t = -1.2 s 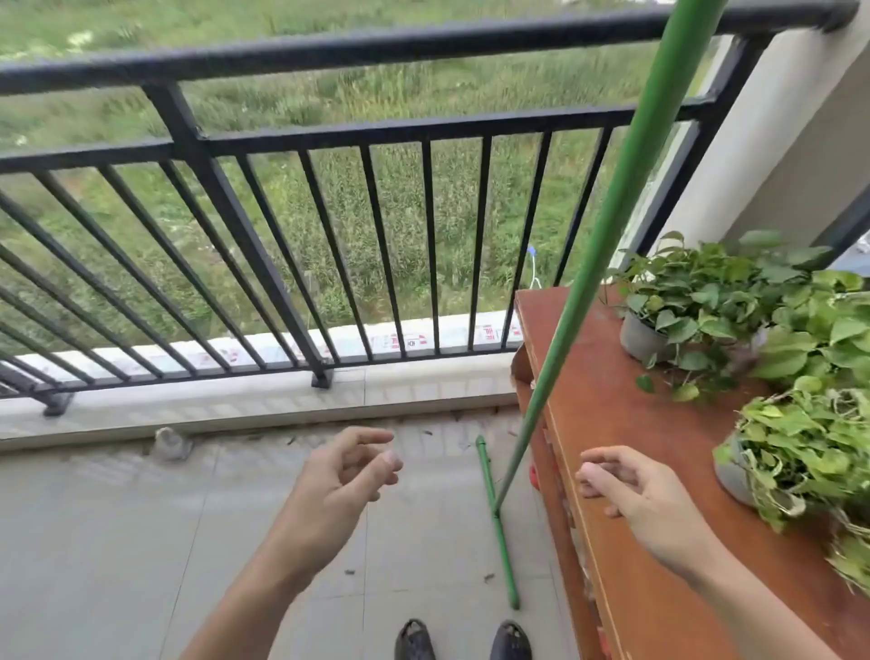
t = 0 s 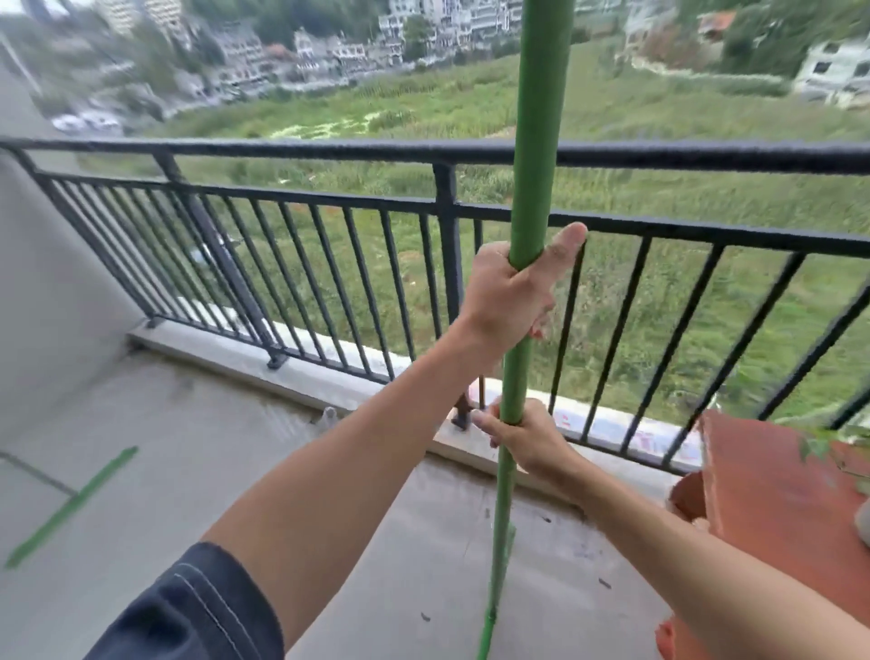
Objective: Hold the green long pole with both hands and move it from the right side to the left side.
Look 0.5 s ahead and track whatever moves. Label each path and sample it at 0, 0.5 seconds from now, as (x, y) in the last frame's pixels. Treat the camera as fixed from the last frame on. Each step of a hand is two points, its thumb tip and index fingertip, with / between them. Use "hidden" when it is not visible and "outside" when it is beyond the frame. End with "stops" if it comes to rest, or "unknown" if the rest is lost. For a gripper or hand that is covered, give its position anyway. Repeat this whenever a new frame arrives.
green long pole with T-shaped foot: (517, 361) (334, 335)
left hand: (575, 239)/(540, 289) (332, 236)/(308, 277)
right hand: (471, 416)/(493, 439) (314, 393)/(334, 411)

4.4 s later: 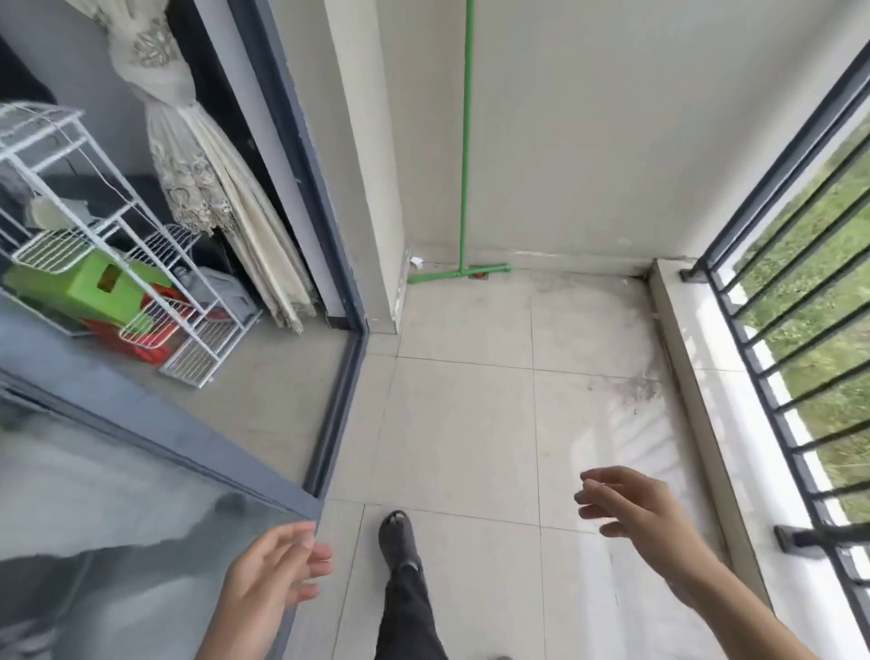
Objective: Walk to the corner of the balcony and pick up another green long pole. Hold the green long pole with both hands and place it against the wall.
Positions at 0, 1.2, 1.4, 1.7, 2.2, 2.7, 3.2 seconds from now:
green long pole with T-shaped foot: (468, 136) (468, 136) (468, 136) (468, 136) (517, 35) (612, 23) (692, 51)
left hand: (308, 544)/(320, 534) (420, 70)/(424, 73) (443, 25)/(446, 27) outside outside outside outside
right hand: (589, 485)/(579, 484) (499, 112)/(496, 111) (492, 98)/(490, 98) (484, 59)/(486, 66) (487, 23)/(494, 36) (576, 11)/(581, 21) (652, 31)/(658, 38)

